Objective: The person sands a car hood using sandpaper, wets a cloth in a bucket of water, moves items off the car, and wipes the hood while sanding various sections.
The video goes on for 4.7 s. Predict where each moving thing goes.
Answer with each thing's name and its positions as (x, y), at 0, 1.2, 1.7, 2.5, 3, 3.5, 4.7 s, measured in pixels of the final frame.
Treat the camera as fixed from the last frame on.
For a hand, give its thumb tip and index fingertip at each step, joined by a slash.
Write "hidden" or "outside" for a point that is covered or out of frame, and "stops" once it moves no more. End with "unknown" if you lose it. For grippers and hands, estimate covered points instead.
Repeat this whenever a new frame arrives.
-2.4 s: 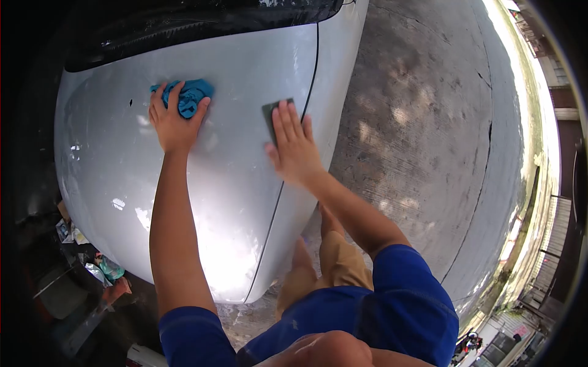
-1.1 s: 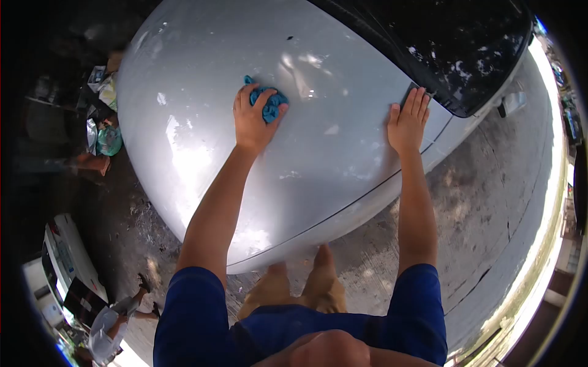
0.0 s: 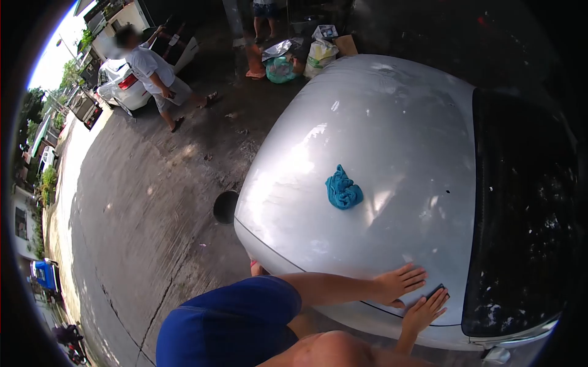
dark sandpaper with yellow backing: (435, 296) (237, 245) (230, 243) (333, 256) (370, 282) (378, 300) (389, 301)
left hand: (401, 304)/(421, 278) (166, 67)/(164, 44) (199, 99)/(210, 90) (192, 196)/(192, 194) (311, 140)/(298, 130) (316, 137)/(297, 129) (317, 139)/(299, 132)
right hand: (423, 295)/(441, 288) (240, 243)/(243, 231) (233, 245)/(241, 228) (322, 244)/(345, 250) (366, 267)/(385, 282) (373, 284)/(387, 299) (386, 288)/(400, 302)

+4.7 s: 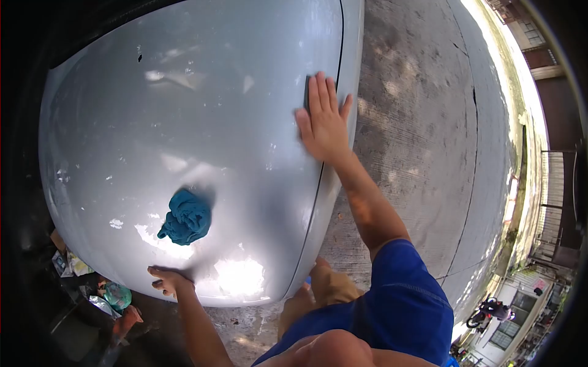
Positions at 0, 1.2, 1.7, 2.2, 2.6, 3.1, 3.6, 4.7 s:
blue cloth: (187, 217) (187, 217) (187, 217) (187, 217) (187, 217) (234, 144) (132, 226) (131, 249)
dark sandpaper with yellow backing: (319, 95) (314, 133) (315, 24) (216, 112) (209, 165) (316, 166) (269, 68) (296, 136)
left hand: (148, 266)/(155, 283) (148, 268)/(155, 285) (149, 267)/(155, 285) (149, 267)/(154, 285) (149, 265)/(154, 283) (249, 140)/(233, 132) (145, 215)/(120, 224) (140, 245)/(121, 256)
right hand: (301, 106)/(317, 77) (301, 116)/(317, 83) (282, 58)/(289, 29) (219, 139)/(210, 109) (210, 142)/(196, 110) (317, 180)/(315, 139) (252, 89)/(257, 56) (271, 160)/(293, 122)

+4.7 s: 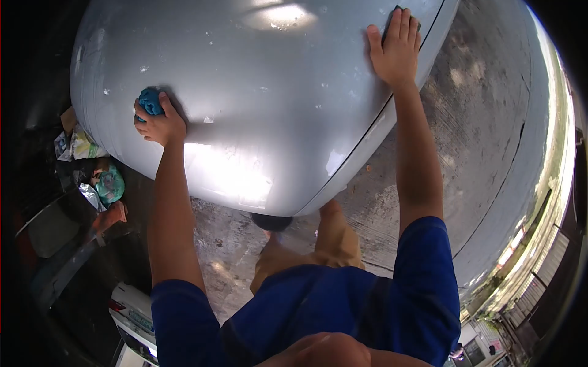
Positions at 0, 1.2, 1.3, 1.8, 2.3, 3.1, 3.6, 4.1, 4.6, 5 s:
dark sandpaper with yellow backing: (401, 27) (371, 100) (311, 180) (394, 40) outside (375, 80) outside outside outside outside
right hand: (370, 35)/(399, 17) (331, 106)/(373, 84) (283, 185)/(314, 162) (356, 41)/(395, 23) outside (335, 80)/(378, 63) outside outside outside outside

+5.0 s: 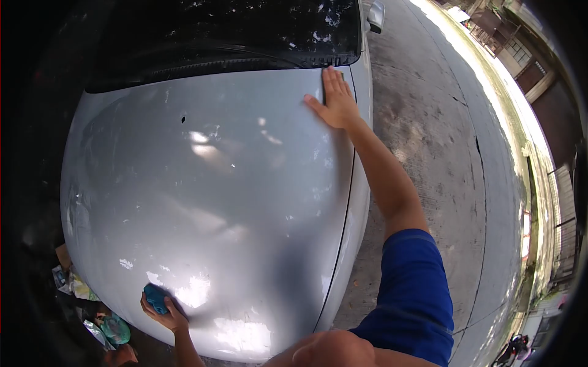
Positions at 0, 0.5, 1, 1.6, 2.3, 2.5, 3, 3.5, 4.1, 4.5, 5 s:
blue cloth: (156, 297) (156, 298) (155, 298) (156, 298) (154, 291) (181, 308) (281, 348) (284, 349) (276, 232) (294, 207) (294, 207)
dark sandpaper with yellow backing: (333, 83) (354, 78) (318, 83) (257, 146) (267, 276) (274, 317) (274, 305) (270, 304) outside outside outside
left hand: (165, 298)/(143, 294) (164, 297)/(142, 293) (165, 297)/(143, 293) (166, 298)/(144, 294) (163, 295)/(144, 293) (179, 333)/(168, 326) (277, 354)/(276, 355) (274, 361)/(277, 358) outside outside outside
right hand: (313, 90)/(338, 71) (321, 80)/(347, 68) (277, 88)/(307, 67) (257, 155)/(255, 126) (286, 272)/(269, 262) (279, 315)/(274, 299) (281, 318)/(281, 302) (276, 315)/(278, 300) outside outside outside

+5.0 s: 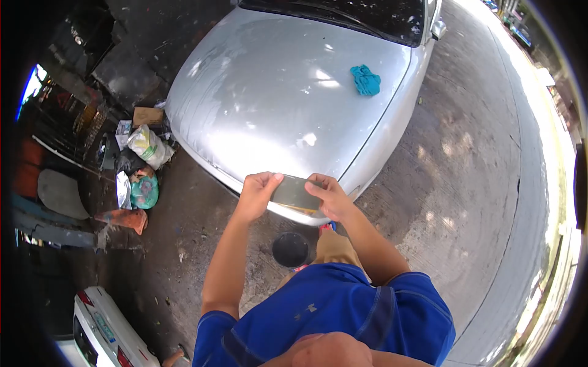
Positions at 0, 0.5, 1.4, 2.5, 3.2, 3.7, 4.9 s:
blue cloth: (366, 81) (366, 81) (299, 59) (295, 61) (332, 47) stops
dark sandpaper with yellow backing: (296, 193) (348, 135) (375, 82) (398, 77) (387, 81) (370, 98) (404, 51)
left hand: (281, 174)/(285, 183) (345, 119)/(346, 123) (312, 65)/(302, 55) (307, 67)/(301, 57) (343, 56)/(345, 42) (404, 74)/(407, 63) unknown
right hand: (307, 183)/(309, 188) (357, 136)/(356, 136) (366, 83)/(376, 75) (378, 79)/(399, 75) (369, 86)/(384, 79) (357, 102)/(368, 94) (385, 47)/(404, 48)

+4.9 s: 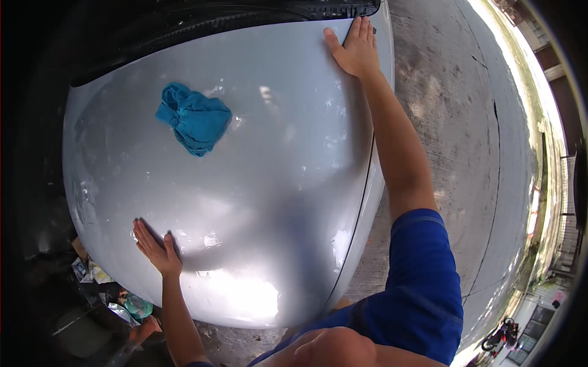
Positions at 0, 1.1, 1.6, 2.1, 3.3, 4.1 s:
blue cloth: (195, 118) (195, 118) (195, 118) (195, 118) (195, 118) (202, 105)
dark sandpaper with yellow backing: (361, 35) (309, 50) (263, 151) (250, 311) (260, 300) (297, 215)
right hand: (316, 41)/(357, 23) (274, 66)/(307, 34) (252, 176)/(259, 135) (265, 320)/(262, 301) (264, 315)/(256, 306) (277, 228)/(295, 203)

